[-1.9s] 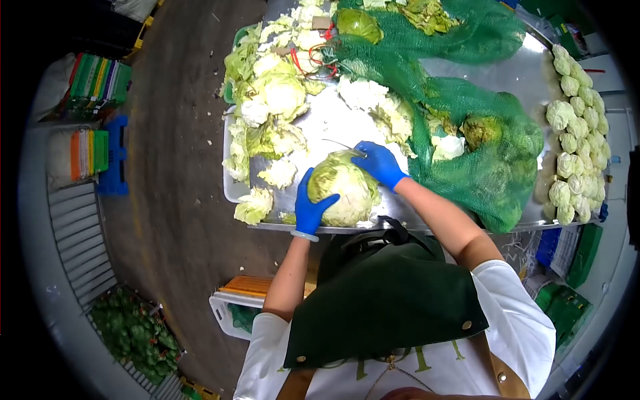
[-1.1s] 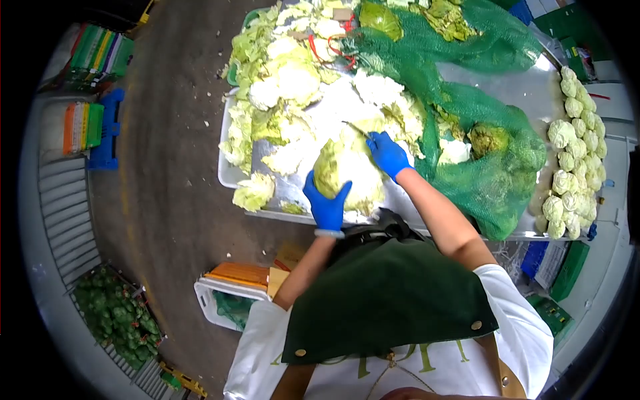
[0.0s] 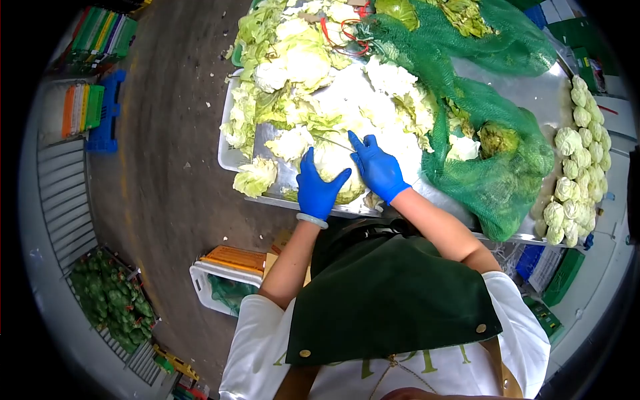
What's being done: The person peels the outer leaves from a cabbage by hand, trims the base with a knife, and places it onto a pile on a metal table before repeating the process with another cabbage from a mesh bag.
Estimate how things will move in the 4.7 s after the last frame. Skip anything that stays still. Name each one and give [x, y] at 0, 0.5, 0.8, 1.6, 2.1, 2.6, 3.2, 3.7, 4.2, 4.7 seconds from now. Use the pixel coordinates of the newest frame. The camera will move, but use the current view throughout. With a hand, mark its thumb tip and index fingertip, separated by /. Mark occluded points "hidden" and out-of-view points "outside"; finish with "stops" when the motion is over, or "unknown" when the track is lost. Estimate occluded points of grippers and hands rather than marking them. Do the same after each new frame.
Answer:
large pale cabbage: [334, 172] [333, 186] [331, 184] [343, 169] [346, 186] [342, 180] [350, 170] [327, 174] [346, 172] [342, 159]
curved knife with wooden handle: [347, 149] [363, 108] [358, 140] [349, 140] [376, 130] [404, 117] [368, 120] [357, 100] [366, 142] [377, 171]
left hand: [347, 173]/[309, 150] [336, 200]/[299, 177] [336, 199]/[298, 185] [356, 171]/[326, 144] [351, 201]/[325, 173] [349, 207]/[328, 168] [360, 194]/[328, 158] [341, 197]/[297, 171] [343, 195]/[338, 150] [348, 179]/[323, 141]
right hand: [354, 156]/[352, 135] [355, 131]/[366, 117] [350, 156]/[353, 136] [360, 150]/[357, 133] [370, 144]/[376, 136] [399, 132]/[406, 125] [370, 140]/[369, 126] [355, 121]/[363, 105] [359, 164]/[369, 142] [392, 184]/[386, 168]

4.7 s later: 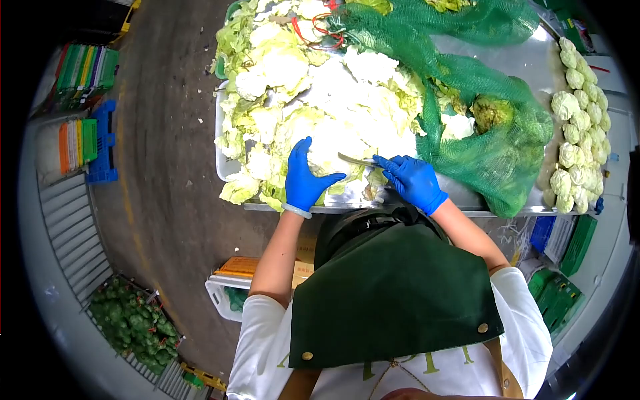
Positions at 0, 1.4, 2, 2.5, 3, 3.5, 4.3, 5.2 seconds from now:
large pale cabbage: [331, 156] [338, 154] [338, 157] [340, 184] [337, 178] [345, 176] [358, 177] [341, 146]
curved knife with wooden handle: [368, 163] [372, 135] [351, 136] [387, 111] [348, 154] [369, 143] [344, 142] [370, 122]
left hand: [341, 175]/[309, 140] [348, 171]/[313, 142] [359, 169]/[317, 141] [338, 209]/[327, 180] [335, 190]/[306, 166] [331, 179]/[299, 153] [375, 188]/[348, 155] [342, 167]/[311, 144]
right hand: [386, 174]/[376, 159] [376, 146]/[369, 134] [366, 148]/[354, 129] [380, 128]/[387, 116] [343, 171]/[349, 150] [359, 168]/[361, 153] [346, 157]/[355, 149] [360, 148]/[370, 125]

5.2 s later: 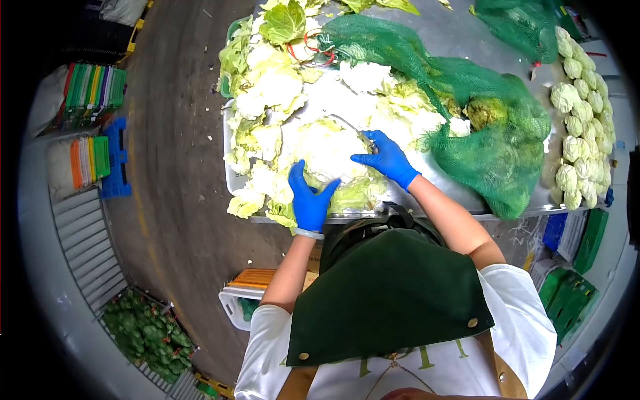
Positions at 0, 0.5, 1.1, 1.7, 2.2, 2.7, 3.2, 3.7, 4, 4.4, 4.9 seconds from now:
large pale cabbage: [333, 160] [341, 153] [353, 158] [311, 161] [337, 165] [332, 166] [318, 166] [298, 169] [299, 169] [342, 168] [347, 172]
curved knife with wooden handle: [360, 135] [360, 153] [367, 109] [382, 118] [352, 154] [365, 150] [359, 154] [350, 160] [398, 125] [379, 144] [366, 172]
left hand: [335, 180]/[305, 159] [363, 164]/[319, 132] [371, 173]/[331, 139] [319, 175]/[288, 160] [358, 176]/[320, 144] [349, 192]/[313, 164] [325, 184]/[294, 153] [272, 178]/[295, 156] [273, 181]/[300, 154] [356, 207]/[309, 163] [361, 191]/[323, 155]
right hand: [351, 160]/[361, 137] [372, 166]/[365, 147] [368, 120]/[371, 111] [375, 131]/[385, 122] [360, 162]/[357, 145] [351, 153]/[365, 143] [346, 156]/[356, 149] [336, 175]/[337, 144] [372, 142]/[375, 129] [371, 151]/[359, 156] [380, 178]/[373, 163]

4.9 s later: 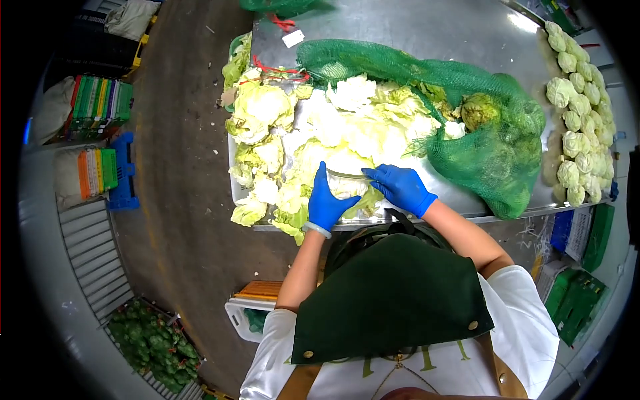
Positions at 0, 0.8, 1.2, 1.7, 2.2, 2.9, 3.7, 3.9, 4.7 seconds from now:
large pale cabbage: [343, 178] [338, 179] [332, 177] [312, 175] [338, 203] [473, 165] [588, 153] [601, 150] hidden
curved knife with wooden handle: [360, 177] [350, 163] [344, 170] [354, 168] [370, 164] [516, 178] [587, 174] [589, 160] [537, 127]
green mesh bag of cabbages: [474, 120] [474, 120] [474, 120] [474, 120] [474, 120] [474, 120] [474, 120] [474, 120] [485, 130]
left hand: [357, 196]/[320, 163] [353, 201]/[316, 169] [349, 202]/[318, 167] [277, 194]/[295, 168] [340, 207]/[327, 177] [431, 164]/[443, 147] [560, 161]/[553, 143] [534, 151]/[527, 144] [504, 180]/[489, 170]
right hand: [374, 182]/[367, 168] [350, 159]/[360, 147] [350, 167]/[355, 157] [341, 189]/[338, 155] [359, 197]/[360, 163] [511, 176]/[515, 160] [594, 169]/[589, 158] [601, 162]/[599, 152] [531, 132]/[529, 123]

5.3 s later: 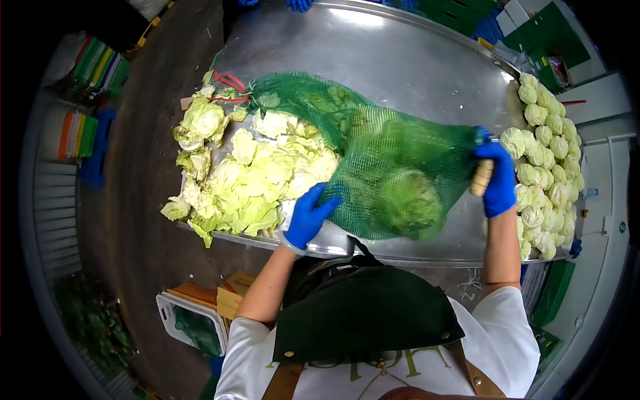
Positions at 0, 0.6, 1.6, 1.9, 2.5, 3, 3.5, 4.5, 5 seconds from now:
curved knife with wooden handle: [486, 155] [476, 151] [277, 163] [226, 155] [284, 151] [267, 192] [254, 180] [252, 192] [259, 195]
green mesh bag of cabbages: [390, 160] [384, 139] [351, 143] stops
small green cabbage: hidden [298, 196] [294, 215] [294, 215] [294, 215] [267, 205] [234, 197] stops
heap of loose cabbage leaves: [250, 182] [250, 182] [245, 185] [218, 180] [194, 165] stops
left hand: [338, 203]/[337, 188] [308, 197]/[285, 168] [242, 209]/[250, 197] [204, 198]/[212, 188] [241, 203]/[238, 183] [243, 204]/[239, 180] [225, 195]/[215, 177] [238, 198]/[217, 170] [232, 206]/[212, 176]
right hand: [486, 144]/[496, 156] [464, 153]/[470, 160] [281, 179]/[284, 150] [229, 172]/[231, 144] [280, 170]/[277, 157] [271, 208]/[267, 186] [253, 200]/[256, 186] [251, 194]/[254, 192] [259, 201]/[260, 198]

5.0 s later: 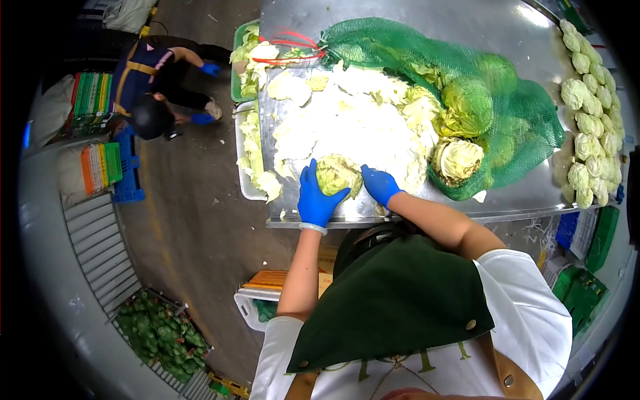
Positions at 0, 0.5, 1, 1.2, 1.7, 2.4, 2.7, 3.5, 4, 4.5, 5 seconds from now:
curved knife with wooden handle: [364, 171] [368, 159] [363, 146] [368, 146] [342, 152] [345, 161] [340, 181] [363, 137] [349, 157] [352, 179] [349, 148]
small green cabbage: [336, 177] [339, 190] [353, 181] [348, 189] [350, 171] [343, 187] [345, 187] [347, 190] [351, 179] [350, 186] [351, 198]
left hand: [346, 193]/[311, 163] [337, 201]/[315, 183] [352, 188]/[320, 169] [344, 202]/[318, 186] [357, 185]/[323, 170] [340, 189]/[307, 184] [351, 195]/[314, 178] [348, 206]/[318, 184] [353, 184]/[322, 174] [351, 197]/[323, 177] [355, 214]/[331, 184]
right hand: [367, 179]/[365, 174] [369, 175]/[369, 170] [372, 156]/[370, 148] [371, 160]/[370, 152] [353, 161]/[345, 148] [345, 184]/[345, 163] [348, 187]/[337, 173] [364, 151]/[365, 138] [356, 162]/[354, 156] [361, 184]/[348, 170] [354, 165]/[352, 149]

